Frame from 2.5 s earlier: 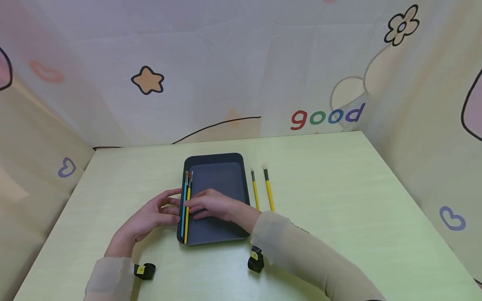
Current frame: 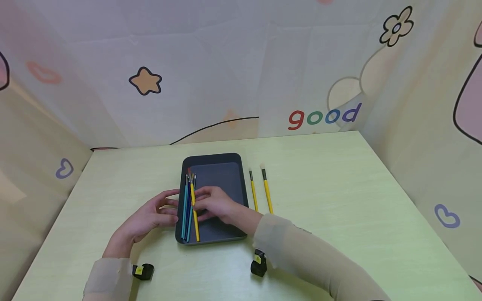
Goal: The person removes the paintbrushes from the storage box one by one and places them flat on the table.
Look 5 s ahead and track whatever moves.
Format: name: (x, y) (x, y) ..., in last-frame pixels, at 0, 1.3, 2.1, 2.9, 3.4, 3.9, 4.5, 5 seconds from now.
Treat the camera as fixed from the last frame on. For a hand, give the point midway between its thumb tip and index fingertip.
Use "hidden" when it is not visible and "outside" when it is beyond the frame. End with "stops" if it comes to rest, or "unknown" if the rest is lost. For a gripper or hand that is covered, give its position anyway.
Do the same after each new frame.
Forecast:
yellow paintbrush with brown bristles: (194, 204) (218, 200) (238, 195) (257, 194) (269, 192) (279, 189) (281, 191) (281, 193)
right hand: (198, 198) (221, 191) (240, 187) (257, 186) (269, 183) (277, 182) (280, 185) (280, 187)

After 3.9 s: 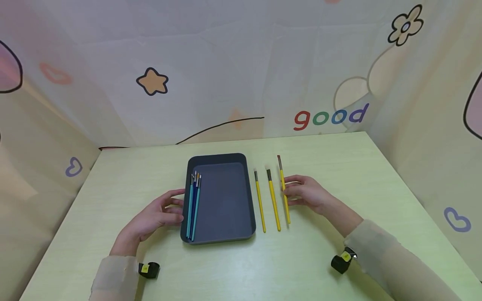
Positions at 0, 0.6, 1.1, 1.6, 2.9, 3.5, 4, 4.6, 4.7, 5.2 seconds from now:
right hand: (282, 183) (285, 185) (285, 188) (285, 190) (270, 179) (252, 177) (239, 184) (230, 191) (228, 192) (218, 197)

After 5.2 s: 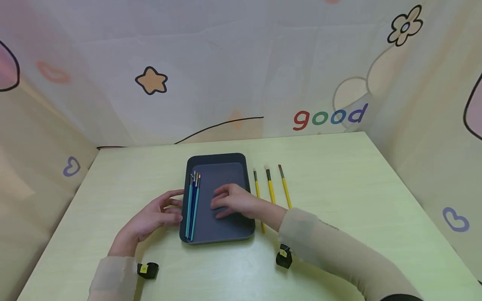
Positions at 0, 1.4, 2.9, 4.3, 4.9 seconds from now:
long dark blue paintbrush: (193, 205) (189, 205) (199, 205) (236, 197) (252, 195)
right hand: (217, 197) (196, 199) (203, 196) (238, 189) (253, 189)

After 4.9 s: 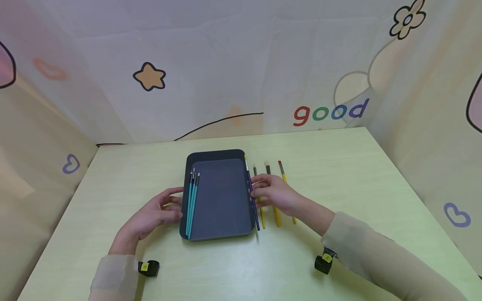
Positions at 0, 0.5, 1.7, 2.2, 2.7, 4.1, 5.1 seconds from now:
long dark blue paintbrush: (252, 191) (264, 192) (289, 185) (298, 188) (299, 192) stops
right hand: (253, 185) (264, 185) (287, 178) (295, 181) (296, 183) (293, 178) (244, 183)

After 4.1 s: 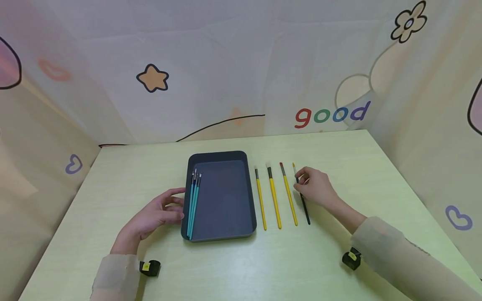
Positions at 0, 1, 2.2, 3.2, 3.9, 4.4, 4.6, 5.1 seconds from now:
right hand: (294, 180) (246, 185) (212, 203) (200, 198) (196, 201) stops

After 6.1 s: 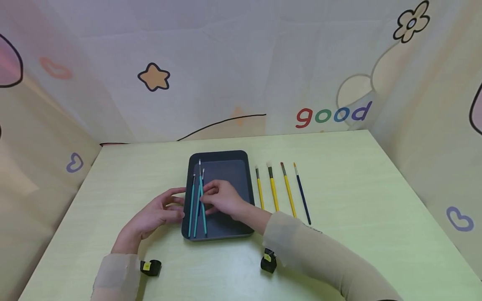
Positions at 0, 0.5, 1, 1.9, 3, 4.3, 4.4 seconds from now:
teal paintbrush: (203, 198) (212, 196) (228, 192) (262, 184) (297, 184) (316, 187) (315, 188)
right hand: (206, 192) (215, 191) (230, 187) (262, 180) (294, 179) (311, 181) (311, 183)

